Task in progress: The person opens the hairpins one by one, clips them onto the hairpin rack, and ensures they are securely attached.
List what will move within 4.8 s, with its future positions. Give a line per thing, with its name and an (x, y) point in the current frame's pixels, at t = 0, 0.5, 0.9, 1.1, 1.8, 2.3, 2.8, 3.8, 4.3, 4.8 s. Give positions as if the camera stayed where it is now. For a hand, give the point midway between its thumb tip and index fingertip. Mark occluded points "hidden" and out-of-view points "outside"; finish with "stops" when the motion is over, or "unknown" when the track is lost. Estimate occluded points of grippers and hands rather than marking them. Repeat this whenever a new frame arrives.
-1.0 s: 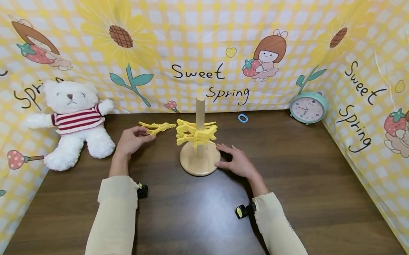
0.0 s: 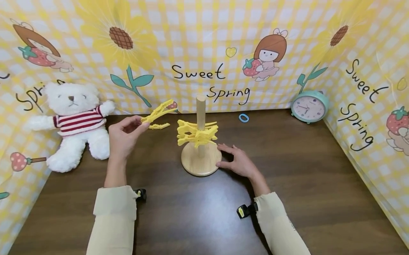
yellow hairpin: (160, 111) (170, 113) (179, 114) (182, 118) (196, 122) (200, 125) stops
left hand: (141, 121) (148, 123) (155, 123) (159, 125) (174, 127) (178, 128) (176, 128) (167, 129) (140, 120) (139, 124)

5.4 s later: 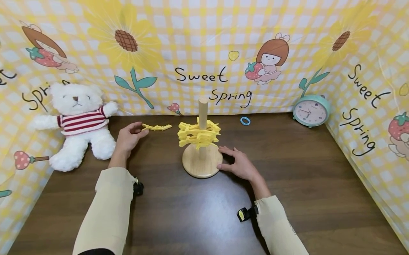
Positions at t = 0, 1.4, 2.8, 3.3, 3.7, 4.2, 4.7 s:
yellow hairpin: (157, 128) (158, 129) (164, 115) (174, 118) (186, 123) (201, 124) (205, 125)
left hand: (140, 126) (142, 129) (143, 117) (150, 120) (161, 125) (177, 125) (181, 125)

